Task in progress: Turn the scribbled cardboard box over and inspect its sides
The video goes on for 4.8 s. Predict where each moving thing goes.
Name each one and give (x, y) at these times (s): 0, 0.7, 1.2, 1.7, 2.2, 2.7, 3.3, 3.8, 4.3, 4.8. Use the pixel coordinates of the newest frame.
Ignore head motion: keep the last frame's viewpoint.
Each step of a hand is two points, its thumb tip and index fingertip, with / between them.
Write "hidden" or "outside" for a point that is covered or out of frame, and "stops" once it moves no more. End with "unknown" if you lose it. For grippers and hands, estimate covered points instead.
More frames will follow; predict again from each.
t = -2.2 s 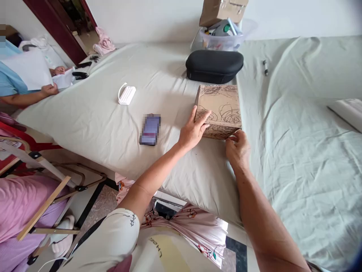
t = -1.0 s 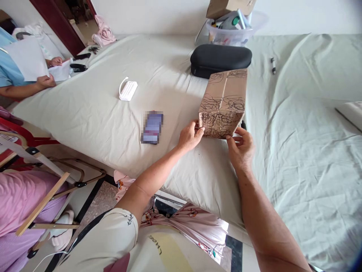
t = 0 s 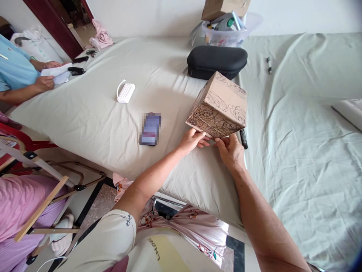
scribbled cardboard box: (218, 107) (216, 109) (205, 110) (209, 111) (215, 108) (224, 106) (215, 108) (218, 108) (223, 110) (228, 108)
left hand: (206, 131)/(205, 133) (213, 139)/(210, 145) (213, 138)/(216, 132) (197, 126)/(197, 122) (187, 120)/(187, 113) (191, 131)/(193, 127) (189, 134)/(191, 133) (191, 133)/(193, 135) (191, 132)/(192, 133) (193, 124)/(195, 126)
right hand: (215, 138)/(220, 140) (225, 134)/(227, 139) (212, 143)/(215, 146) (219, 142)/(220, 144) (236, 136)/(236, 139) (240, 133)/(248, 130) (224, 137)/(227, 129) (221, 139)/(223, 140) (215, 139)/(222, 144) (215, 137)/(219, 141)

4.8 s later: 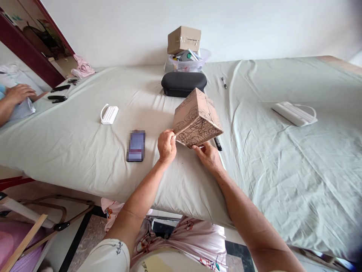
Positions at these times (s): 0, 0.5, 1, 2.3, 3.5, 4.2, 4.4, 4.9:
scribbled cardboard box: (197, 119) (183, 121) (187, 124) (190, 126) (189, 125) (193, 127) (191, 128) (188, 127)
left hand: (172, 136)/(174, 137) (166, 133)/(167, 131) (185, 140)/(178, 129) (169, 137)/(175, 136) (170, 139)/(165, 128) (177, 138)/(163, 125) (182, 141)/(168, 127) (182, 138)/(181, 129)
right hand: (192, 144)/(198, 147) (199, 142)/(201, 144) (186, 154)/(189, 156) (212, 138)/(212, 128) (204, 144)/(208, 138) (212, 141)/(222, 134) (209, 144)/(220, 136) (210, 140)/(212, 132)

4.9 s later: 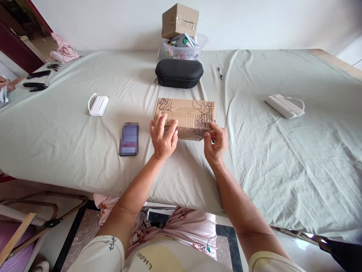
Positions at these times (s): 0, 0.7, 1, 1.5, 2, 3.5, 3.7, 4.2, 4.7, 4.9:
scribbled cardboard box: (184, 119) (183, 117) (182, 116) (178, 117) (173, 118) (181, 115) (179, 112) (183, 112) (185, 116) (185, 116)
left hand: (177, 130)/(177, 121) (168, 126)/(152, 113) (170, 128)/(158, 120) (163, 127)/(147, 114) (162, 125)/(154, 110) (174, 131)/(173, 121) (169, 129)/(168, 120) (162, 127)/(162, 123) (168, 133)/(164, 119) (171, 129)/(169, 120)
right hand: (206, 132)/(208, 124) (199, 135)/(203, 124) (198, 137)/(202, 125) (193, 140)/(197, 138) (177, 152)/(172, 147) (201, 133)/(202, 127) (200, 133)/(199, 130) (205, 131)/(204, 128) (202, 133)/(201, 129) (199, 134)/(202, 129)

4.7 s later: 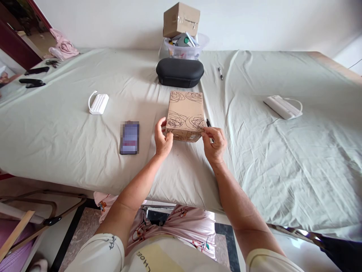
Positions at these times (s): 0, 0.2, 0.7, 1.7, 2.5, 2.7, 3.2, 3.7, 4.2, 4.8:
scribbled cardboard box: (186, 116) (186, 116) (182, 112) (193, 110) (191, 112) (188, 110) (187, 107) (190, 115) (189, 113) (184, 110)
left hand: (169, 132)/(165, 118) (172, 128)/(170, 119) (167, 125)/(167, 118) (172, 133)/(172, 130) (171, 136)/(171, 134) (171, 137)/(172, 134) (175, 134)/(174, 132) (166, 120)/(164, 117) (169, 122)/(169, 121) (163, 120)/(160, 115)
right hand: (203, 132)/(202, 128) (199, 133)/(202, 128) (194, 134)/(198, 133) (201, 132)/(206, 128) (194, 139)/(195, 140) (196, 137)/(198, 138) (199, 132)/(201, 130) (207, 131)/(208, 131) (193, 134)/(201, 131) (194, 135)/(198, 135)

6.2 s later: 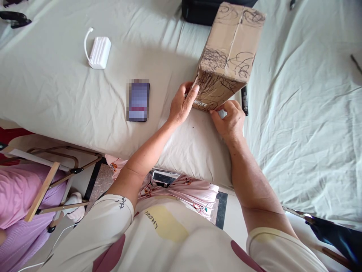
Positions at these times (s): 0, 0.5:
left hand: (196, 84)/(197, 85) (210, 93)/(179, 66)

